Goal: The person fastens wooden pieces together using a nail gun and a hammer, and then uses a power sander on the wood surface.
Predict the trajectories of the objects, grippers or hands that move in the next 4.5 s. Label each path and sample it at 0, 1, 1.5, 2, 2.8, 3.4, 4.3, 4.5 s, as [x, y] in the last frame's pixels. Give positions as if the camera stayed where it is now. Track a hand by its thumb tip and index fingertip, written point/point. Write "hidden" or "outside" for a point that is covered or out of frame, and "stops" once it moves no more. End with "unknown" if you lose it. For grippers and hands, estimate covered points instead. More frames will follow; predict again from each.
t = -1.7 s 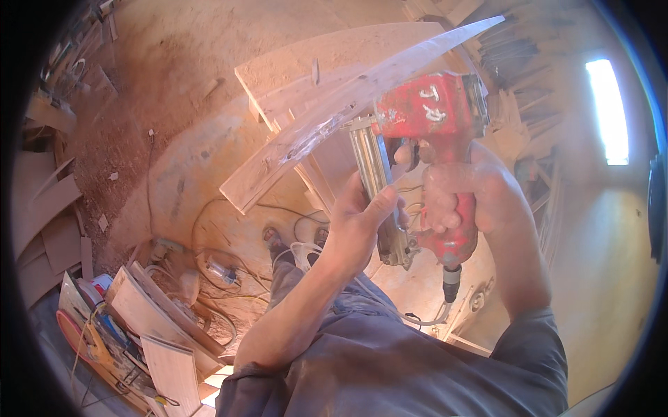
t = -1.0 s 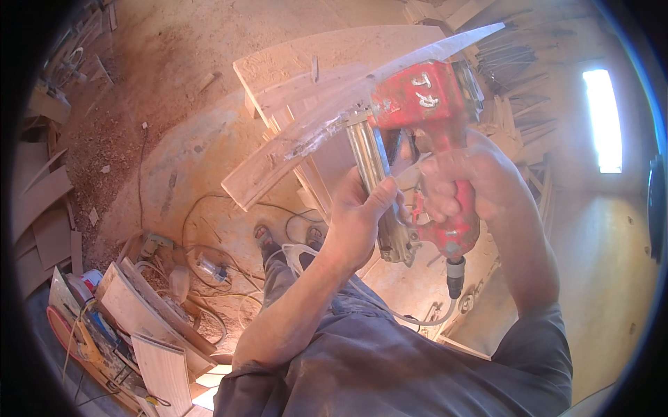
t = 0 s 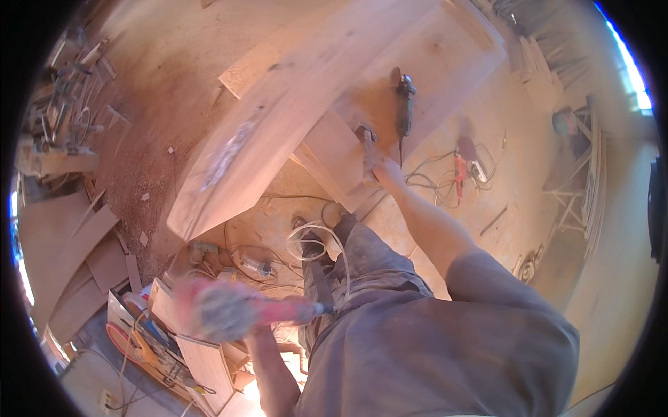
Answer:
red pneumatic nail gun: [238, 311] [185, 320] [188, 313] stops
wooden-handled hammer: [367, 146] [303, 80] [263, 116] [259, 119] [266, 112] [266, 118] [226, 189] [285, 97]
white air hose: [318, 242] [316, 266] [311, 262] [315, 267] [313, 270] [312, 271] [298, 279] [309, 279]
left hand: [225, 292]/[222, 285] [178, 254]/[165, 238] [185, 241]/[171, 230] [189, 243]/[175, 232] [185, 244]/[171, 234] [188, 242]/[175, 233] [184, 241]/[173, 227] [186, 239]/[175, 228]
right hand: [370, 162]/[371, 170] [332, 150]/[343, 127] [304, 159]/[310, 130] [304, 165]/[310, 137] [311, 162]/[315, 134] [310, 163]/[314, 131] [289, 218]/[285, 196] [323, 157]/[330, 129]

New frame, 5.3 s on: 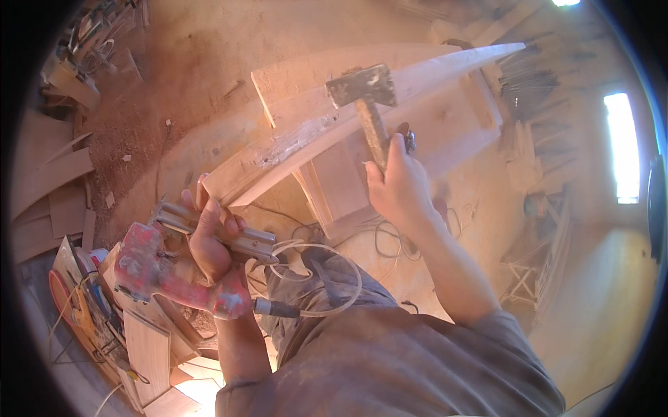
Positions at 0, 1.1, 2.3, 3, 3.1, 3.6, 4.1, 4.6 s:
red pneumatic nail gun: [175, 273] [191, 315] [111, 343] [54, 279] [49, 267] [53, 185] [76, 120] [214, 11]
wooden-handled hammer: [367, 109] [371, 261] [172, 187] [172, 187] [172, 187] [172, 187] hidden hidden
white air hose: [318, 276] [307, 279] [214, 301] [198, 241] [200, 236] [166, 219] [136, 193] [150, 163]
left hand: [212, 203]/[196, 186] [201, 265]/[209, 270] [108, 311]/[117, 321] [60, 240]/[71, 254] [58, 225]/[68, 239] [74, 165]/[74, 177] [105, 105]/[100, 116] [215, 23]/[213, 24]
right hand: [372, 166]/[388, 154] [367, 267]/[371, 269] [264, 257]/[263, 249] [282, 203]/[297, 160] [270, 211]/[278, 172] [264, 206]/[271, 177] [163, 180]/[181, 150] [161, 49]/[186, 47]

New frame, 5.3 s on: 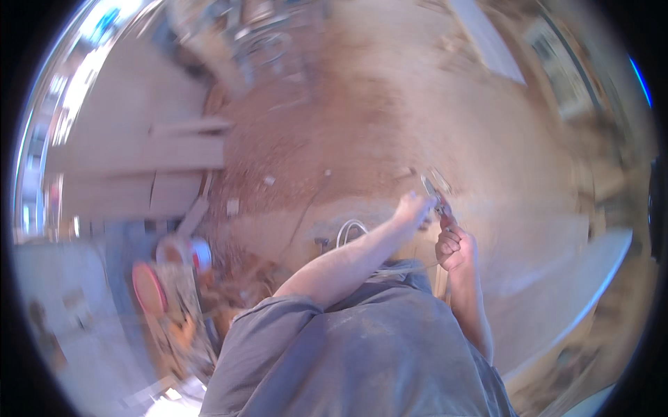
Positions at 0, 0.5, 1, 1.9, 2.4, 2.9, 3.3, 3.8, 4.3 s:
red pneumatic nail gun: [439, 203] [371, 226] hidden hidden hidden hidden hidden hidden hidden
white air hose: [352, 231] [330, 282] [283, 264] [256, 273] [301, 290] hidden hidden hidden hidden
left hand: [435, 201]/[432, 203] [375, 261]/[372, 248] [305, 321]/[296, 317] [468, 364]/[476, 373] [483, 353]/[491, 368] [521, 363]/[524, 365] [517, 361]/[524, 357] [530, 352]/[534, 346] [530, 350]/[533, 343]
right hand: [451, 222]/[456, 234] [371, 200]/[375, 200] [238, 155]/[239, 168] [207, 256]/[216, 249] [265, 224]/[266, 222] [354, 337]/[350, 336] [427, 394]/[419, 395] [421, 374]/[425, 391] [429, 397]/[428, 394]

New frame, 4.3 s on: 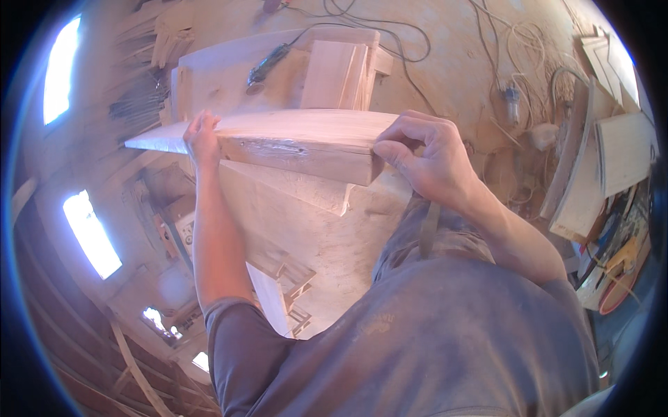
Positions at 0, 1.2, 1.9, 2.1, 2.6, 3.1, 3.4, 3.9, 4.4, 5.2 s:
left hand: [208, 112]/[208, 111] [217, 101]/[207, 100] [217, 101]/[211, 98] [217, 102]/[212, 99] [213, 106]/[211, 101] [209, 109]/[215, 109] [207, 112]/[214, 113] [206, 112]/[212, 113] [205, 106]/[217, 106] [254, 168]/[254, 173]
right hand: [382, 151]/[385, 147] [345, 139]/[365, 131] [357, 133]/[365, 127] [401, 145]/[394, 129] [469, 198]/[467, 189] [471, 188]/[471, 173] [463, 200]/[462, 186] [476, 201]/[476, 187] [481, 203]/[478, 188] [534, 85]/[523, 74]

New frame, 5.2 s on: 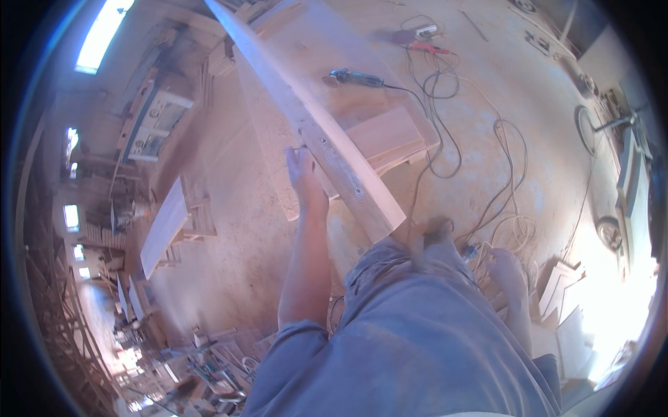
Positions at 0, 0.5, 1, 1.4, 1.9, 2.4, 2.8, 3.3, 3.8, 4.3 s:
dark angle grinder with sanding disc: [357, 78] [357, 78] [357, 78] [357, 78] [357, 78] [348, 78] [400, 70] [446, 62] [434, 53] [415, 87]
left hand: [300, 150]/[288, 146] [315, 155]/[297, 153] [315, 149]/[302, 141] [312, 155]/[301, 153] [396, 149]/[382, 149] [461, 133]/[450, 136] [425, 91]/[421, 100] [451, 56]/[434, 52] [413, 60]/[424, 54] [377, 103]/[387, 86]
right hand: [492, 263]/[492, 253] [500, 220]/[494, 208] [522, 188]/[517, 176] [507, 140]/[500, 134] [422, 92]/[425, 94] [369, 87]/[371, 87] [430, 81]/[428, 80] [475, 65]/[466, 89] [472, 51]/[457, 69] [464, 71]/[446, 100]

